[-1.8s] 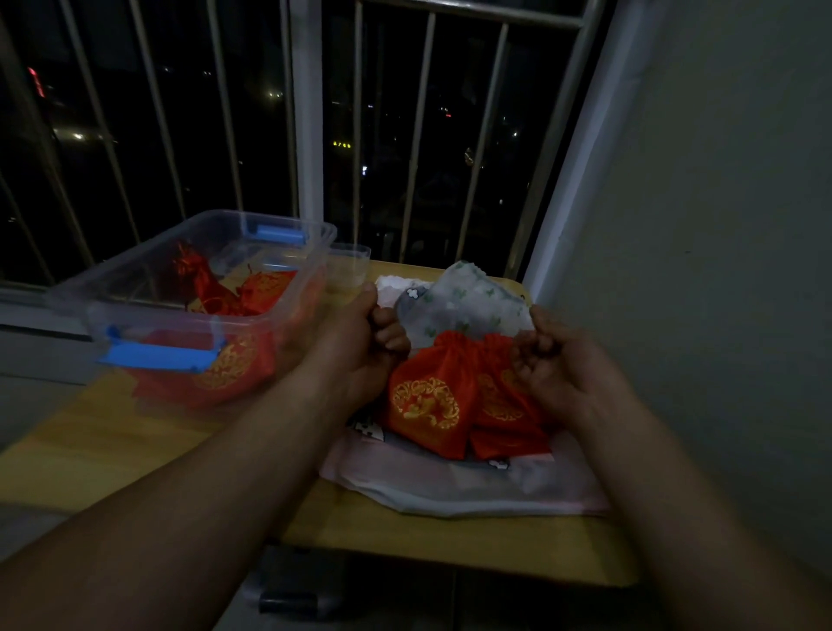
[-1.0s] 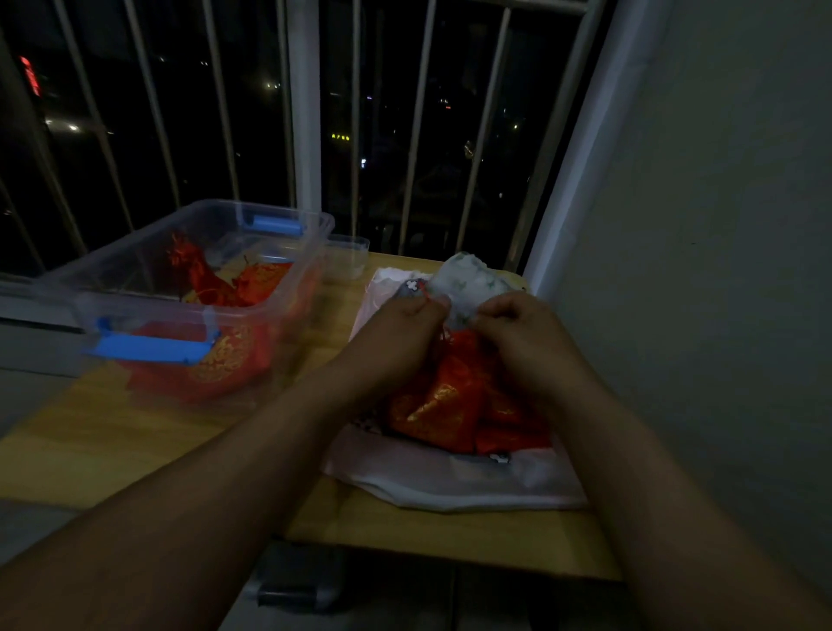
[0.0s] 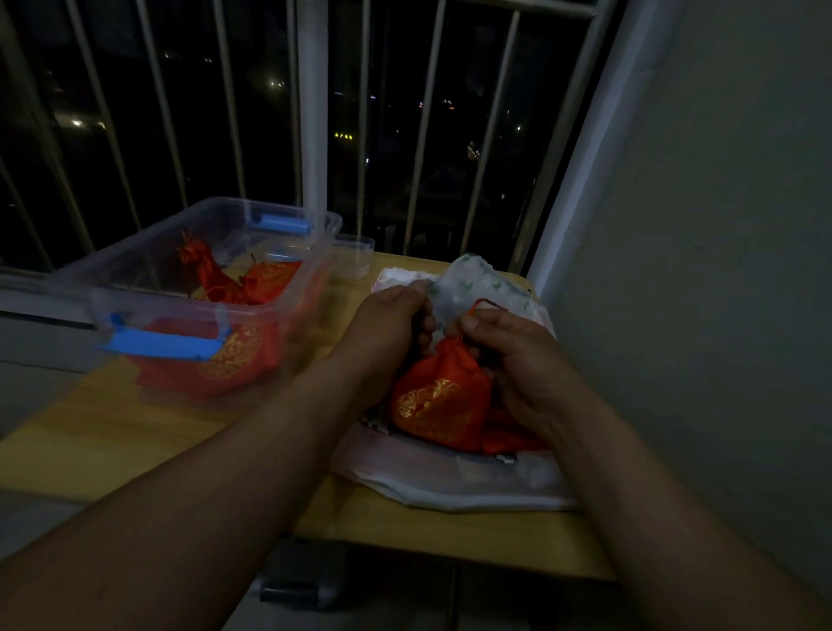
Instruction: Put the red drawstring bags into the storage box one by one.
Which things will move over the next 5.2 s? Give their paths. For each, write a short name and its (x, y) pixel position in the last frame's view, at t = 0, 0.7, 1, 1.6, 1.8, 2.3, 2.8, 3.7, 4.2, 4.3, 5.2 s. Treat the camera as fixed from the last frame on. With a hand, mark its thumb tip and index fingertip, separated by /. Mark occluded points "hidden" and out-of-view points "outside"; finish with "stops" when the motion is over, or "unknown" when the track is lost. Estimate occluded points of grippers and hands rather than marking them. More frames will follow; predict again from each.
red drawstring bag with gold emblem: (441, 397) (424, 401) (419, 409) (439, 390) (429, 399) (424, 408) (417, 408) (422, 415) (429, 407) (437, 403) (460, 371)
left hand: (423, 283)/(435, 309) (418, 262)/(434, 281) (444, 273)/(461, 297) (456, 315)/(453, 334) (449, 316)/(449, 331) (452, 321)/(436, 337) (453, 341)/(443, 348) (450, 346)/(443, 349) (449, 335)/(438, 346) (449, 333)/(438, 343) (456, 327)/(460, 336)
right hand: (459, 325)/(452, 334) (450, 340)/(449, 341) (438, 343)/(435, 349) (463, 321)/(463, 328) (461, 325)/(455, 339) (462, 330)/(453, 342) (460, 333)/(453, 343) (454, 334)/(449, 339) (454, 323)/(448, 329) (455, 320)/(449, 328) (482, 292)/(476, 301)

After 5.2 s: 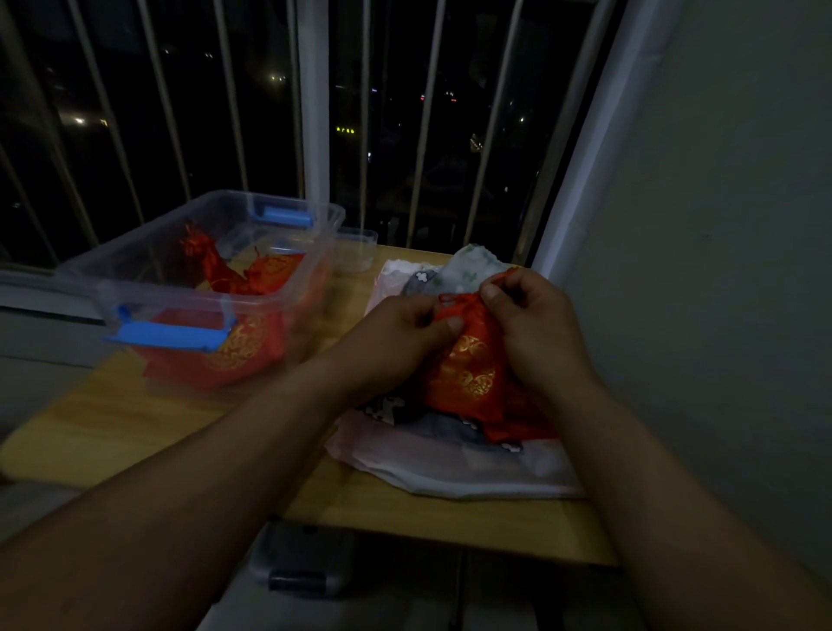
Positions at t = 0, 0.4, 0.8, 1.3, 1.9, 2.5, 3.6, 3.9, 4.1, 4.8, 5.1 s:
red drawstring bag with gold emblem: (464, 360) (441, 334) (448, 264) (263, 274) stops
red drawstring bag with gold emblem: (523, 412) (523, 412) (523, 412) (523, 412) (523, 412) (519, 375) (503, 366) (506, 369) (503, 371) (490, 363) (490, 378)
left hand: (460, 316)/(464, 325) (423, 291)/(431, 305) (372, 283)/(399, 297) (376, 275)/(390, 285) (462, 332)/(452, 345) (483, 361)/(478, 340) (463, 305)/(481, 309) (440, 280)/(467, 306) (425, 274)/(452, 293) (384, 279)/(417, 293) (392, 271)/(402, 299)
right hand: (486, 281)/(480, 290) (449, 312)/(436, 327) (454, 260)/(449, 260) (337, 161)/(340, 205) (522, 321)/(529, 347) (528, 355)/(545, 381) (506, 296)/(485, 298) (522, 297)/(505, 300) (540, 295)/(513, 301) (555, 301)/(547, 313) (541, 306)/(552, 326)

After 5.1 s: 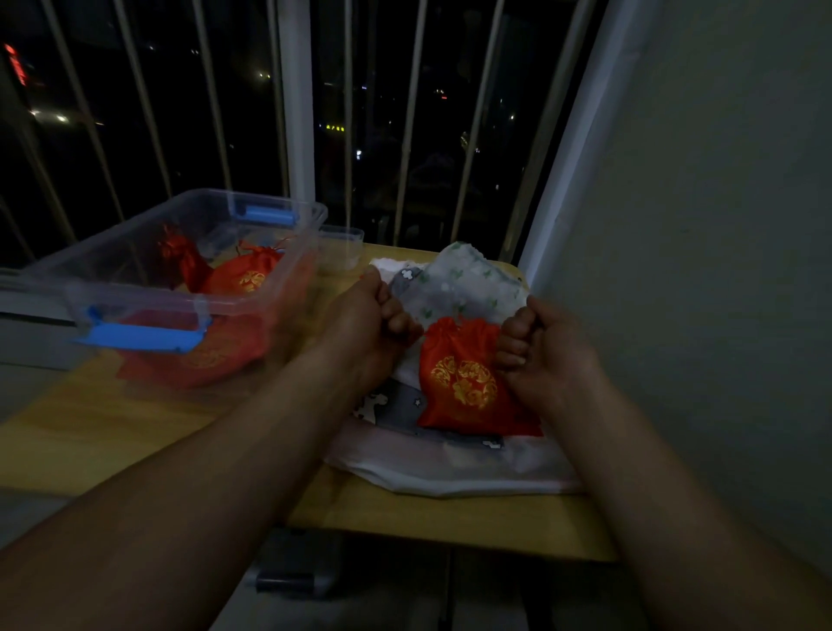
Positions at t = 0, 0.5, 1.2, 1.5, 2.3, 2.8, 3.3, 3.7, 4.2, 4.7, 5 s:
red drawstring bag with gold emblem: (463, 376) (466, 390) (455, 387) (452, 389) (437, 397) (430, 402) (444, 389) (443, 390) (444, 392) (448, 398) (445, 398)
left hand: (373, 270)/(383, 298) (480, 300)/(464, 332) (441, 268)/(439, 307) (434, 272)/(454, 300) (422, 249)/(451, 263) (458, 254)/(478, 270) (449, 294)/(439, 305) (441, 302)/(437, 321) (449, 319)/(445, 310) (445, 318)/(428, 325) (439, 316)/(439, 320)
right hand: (523, 303)/(532, 323) (485, 246)/(460, 282) (441, 325)/(438, 327) (448, 319)/(443, 320) (439, 323)/(440, 327) (432, 323)/(419, 321) (456, 311)/(450, 316) (456, 311)/(451, 312) (459, 313)/(457, 312) (452, 311)/(446, 310) (449, 308)/(440, 313)

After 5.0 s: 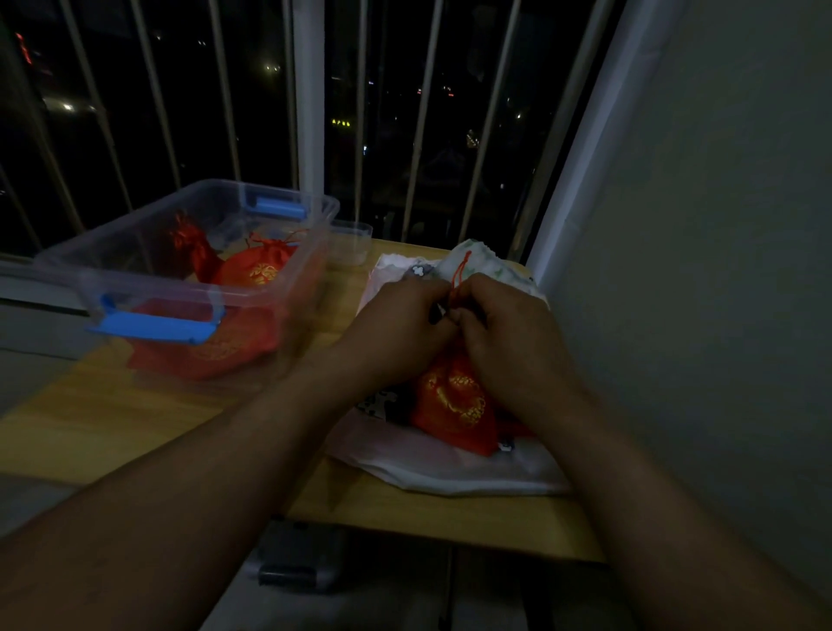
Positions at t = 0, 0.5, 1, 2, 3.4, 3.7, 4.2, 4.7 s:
red drawstring bag with gold emblem: (455, 397) (451, 394) (454, 395) (468, 371) (384, 187) (239, 343) stops
red drawstring bag with gold emblem: (515, 427) (515, 427) (515, 427) (515, 427) (515, 427) (515, 427) (515, 427) (503, 377)
left hand: (453, 314)/(452, 317) (450, 314)/(446, 314) (455, 322)/(446, 324) (442, 309)/(436, 319) (366, 289)/(379, 297) (368, 274)/(385, 285) (408, 292)/(414, 308) (497, 347)/(464, 343)
right hand: (463, 305)/(454, 310) (464, 305)/(456, 308) (461, 306)/(456, 311) (482, 309)/(476, 314) (396, 181)/(387, 193) (276, 142)/(280, 193) (514, 261)/(499, 290) (502, 359)/(512, 368)

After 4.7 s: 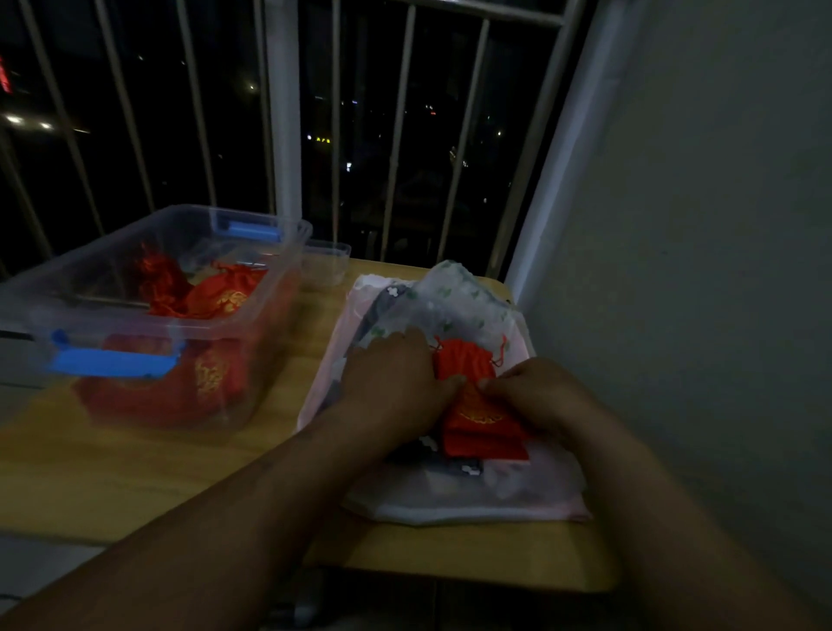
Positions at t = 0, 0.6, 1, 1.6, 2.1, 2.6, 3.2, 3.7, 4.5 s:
red drawstring bag with gold emblem: (477, 401) (432, 334) (413, 383) (421, 391) (429, 380) (434, 371) (445, 382) (445, 384) (434, 397)
red drawstring bag with gold emblem: (486, 451) (425, 391) (368, 438) stops
left hand: (470, 371)/(438, 367) (402, 309)/(396, 316) (398, 327)/(378, 326) (407, 340)/(412, 312) (409, 305)/(399, 330) (374, 304)/(376, 320) (410, 318)/(416, 298) (423, 312)/(424, 337) (380, 264)/(387, 301)
right hand: (478, 381)/(488, 390) (448, 326)/(446, 342) (438, 300)/(435, 317) (484, 278)/(450, 300) (509, 275)/(479, 296) (513, 300)/(502, 321) (514, 290)/(507, 317) (522, 271)/(519, 302) (492, 305)/(505, 340)

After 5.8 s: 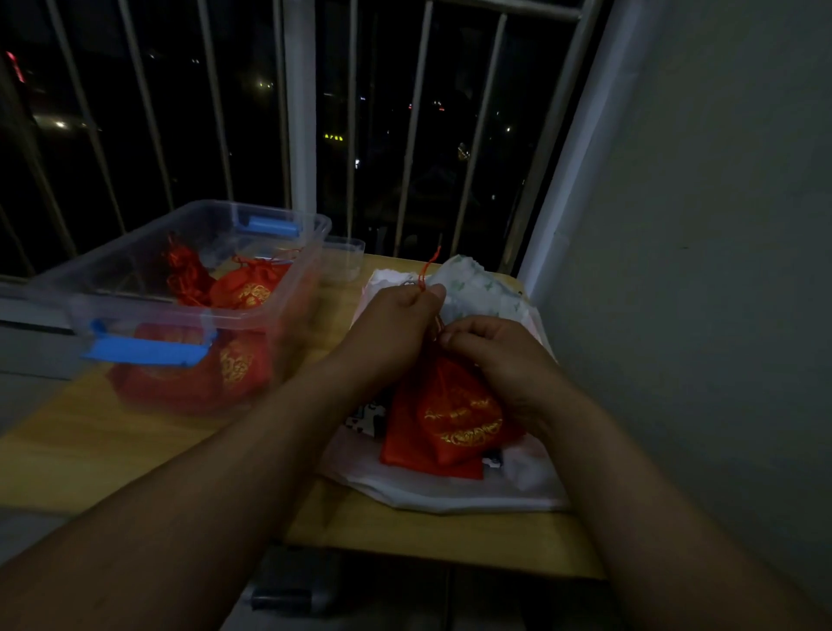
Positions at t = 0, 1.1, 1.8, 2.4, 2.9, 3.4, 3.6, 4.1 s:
red drawstring bag with gold emblem: (459, 407) (435, 396) (435, 414) (436, 413) (435, 413) (436, 414) (436, 415) (438, 425)
left hand: (442, 280)/(441, 329) (398, 278)/(407, 304) (458, 276)/(468, 303) (442, 322)/(431, 337) (435, 334)/(431, 347) (445, 344)/(447, 336) (443, 344)/(435, 347) (439, 340)/(438, 345)
right hand: (440, 339)/(432, 343) (445, 325)/(434, 323) (434, 340)/(423, 341) (449, 337)/(443, 344) (444, 335)/(441, 338) (451, 337)/(447, 337) (450, 336)/(447, 335) (447, 335)/(435, 335)

